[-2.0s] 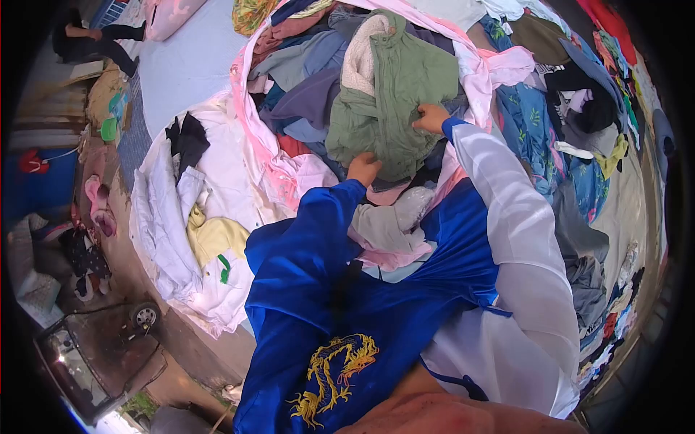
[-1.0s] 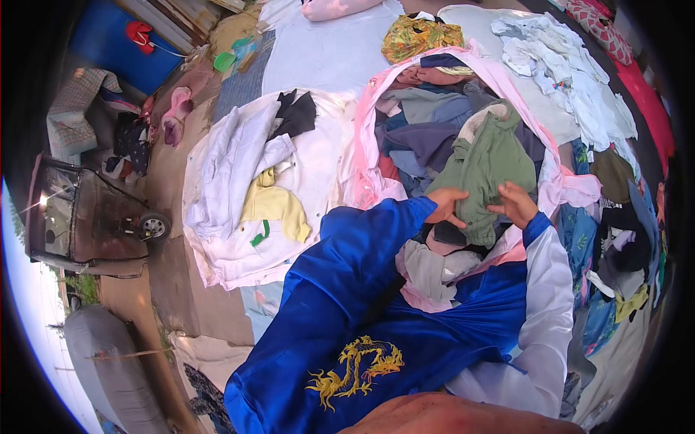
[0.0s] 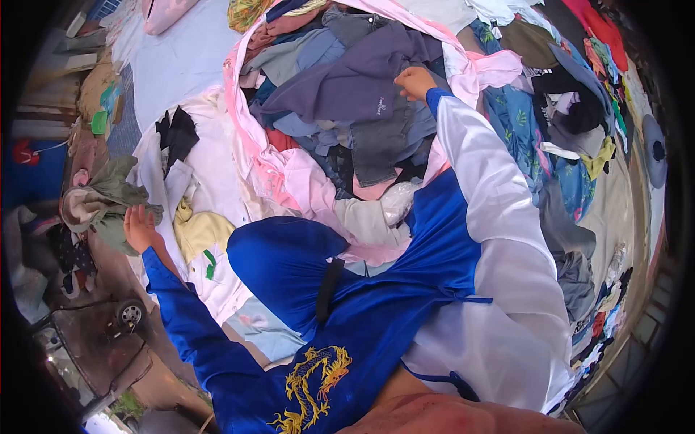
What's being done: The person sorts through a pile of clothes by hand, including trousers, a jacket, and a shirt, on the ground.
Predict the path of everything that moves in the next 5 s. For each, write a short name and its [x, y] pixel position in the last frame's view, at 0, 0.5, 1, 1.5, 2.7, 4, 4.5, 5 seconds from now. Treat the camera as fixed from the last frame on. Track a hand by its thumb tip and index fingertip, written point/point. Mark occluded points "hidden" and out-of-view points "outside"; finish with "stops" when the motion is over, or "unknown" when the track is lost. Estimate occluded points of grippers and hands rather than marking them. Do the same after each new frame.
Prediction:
green fleece-lined hooded jacket: [109, 202] [144, 225] stops
purple trousers with white lettering: [353, 85] [345, 84] [351, 147] [260, 135] [159, 199] stops
dark grey jeans: [380, 146] [380, 146] [380, 146] [380, 146] [386, 88] [299, 46] [329, 100] [356, 97]
left hand: [130, 212]/[129, 208] [345, 159]/[337, 148] [330, 141]/[320, 119] [194, 147]/[200, 142] [314, 121]/[317, 118] [262, 97]/[241, 89] [264, 103]/[279, 94] [314, 142]/[314, 118]
right hand: [395, 79]/[399, 79] [374, 65]/[383, 65] [342, 173]/[334, 173] [403, 47]/[397, 50] [359, 99]/[370, 93] [390, 38]/[375, 13] [400, 50]/[377, 57] [424, 76]/[412, 40]

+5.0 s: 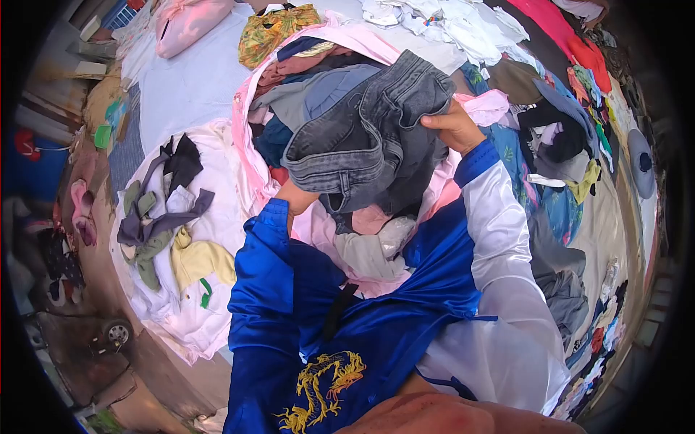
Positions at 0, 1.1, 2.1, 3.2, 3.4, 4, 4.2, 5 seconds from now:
dark grey jeans: [369, 136] [407, 147] [339, 178] hidden hidden hidden hidden hidden
grey and blue button-up shirt: [326, 91] [326, 91] [326, 91] [326, 91] [365, 129] [368, 116] [367, 134] [343, 109]
left hand: [327, 175]/[328, 153] [265, 137]/[285, 124] [266, 136]/[286, 125] [313, 136]/[312, 132] [298, 136]/[298, 132] [261, 147]/[263, 143] [285, 146]/[287, 143] [201, 121]/[212, 124]
right hand: [424, 118]/[414, 88] [433, 89]/[422, 83] [339, 204]/[344, 191] [570, 161]/[569, 157] [418, 145]/[420, 136] [309, 142]/[312, 128] [324, 96]/[319, 92] outside

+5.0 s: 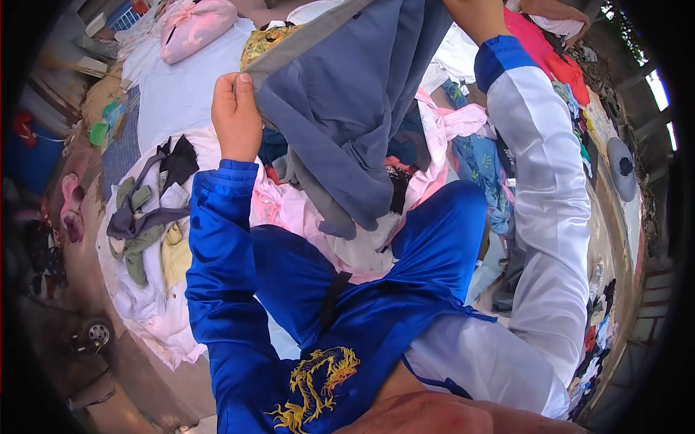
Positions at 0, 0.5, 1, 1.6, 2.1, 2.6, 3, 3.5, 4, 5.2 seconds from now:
grey and blue button-up shirt: [342, 103] [325, 89] [344, 131] [353, 151] [352, 151] [366, 155] [371, 155] [373, 151] [347, 148] [328, 139]
left hand: [249, 77]/[253, 84] [202, 14]/[196, 21] unknown

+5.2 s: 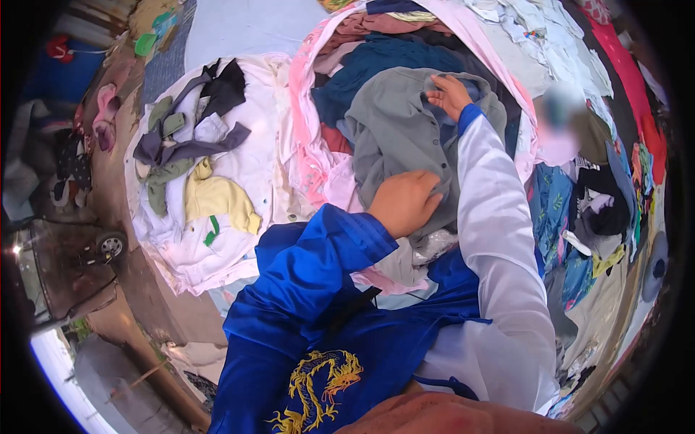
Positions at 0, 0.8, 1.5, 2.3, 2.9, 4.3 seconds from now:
grey and blue button-up shirt: [410, 136] [429, 176] [171, 155] [195, 165] stops
dark teal garment: [375, 65] [375, 65] [375, 65] [406, 78] [397, 78] [418, 143]
left hand: [436, 199]/[434, 183] [415, 202]/[409, 184] [255, 161]/[245, 147] [423, 223]/[421, 202] [425, 222]/[423, 203] [447, 203]/[434, 175]
right hand: [435, 77]/[435, 79] [527, 147]/[514, 131] [474, 147]/[476, 144] [449, 117]/[453, 107] [427, 100]/[433, 87] [509, 112]/[489, 102]

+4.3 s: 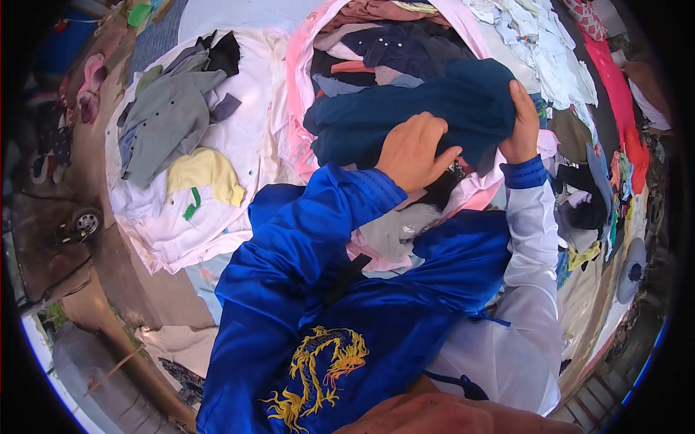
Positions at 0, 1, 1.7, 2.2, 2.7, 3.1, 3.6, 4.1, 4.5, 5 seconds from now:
dark teal garment: [418, 114] [147, 105] [155, 117] stops
charcoal sweatpants: [489, 79] [489, 79] [477, 76] [452, 129] [432, 155] [431, 137] [432, 114] [424, 162] [470, 118] [420, 158]
left hand: [452, 159]/[442, 131] [95, 134]/[99, 136] [425, 185]/[425, 161] [418, 103]/[428, 117] [425, 128]/[435, 119] [432, 150]/[438, 151] [429, 129]/[423, 89] [442, 153]/[448, 107] [486, 190]/[478, 153] [445, 148]/[438, 132]
right hand: [509, 85]/[491, 76] [470, 130]/[474, 129] [460, 103]/[458, 101] [410, 289]/[402, 289] [470, 139]/[479, 132] [462, 123]/[442, 120] [508, 120]/[498, 93] [471, 128]/[429, 132] [505, 116]/[474, 110] [519, 110]/[515, 108]

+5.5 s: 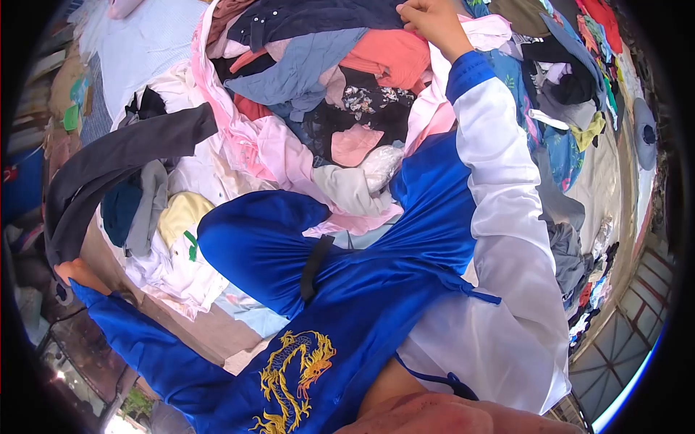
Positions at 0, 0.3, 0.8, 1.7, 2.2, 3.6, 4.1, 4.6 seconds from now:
charcoal sweatpants: [109, 163] [129, 175] stops
navy shirt with white buttons: [315, 17] [315, 17] [307, 5] [316, 129] [333, 109] hidden [299, 39] [305, 40]
left hand: [56, 255]/[59, 245] [225, 141]/[220, 124] [342, 172]/[338, 142] [298, 99]/[302, 95] [320, 135]/[325, 124] unknown
right hand: [401, 10]/[402, 15] [378, 54]/[382, 53] [357, 38]/[356, 31] [359, 179]/[347, 165] [378, 74]/[354, 51] unknown

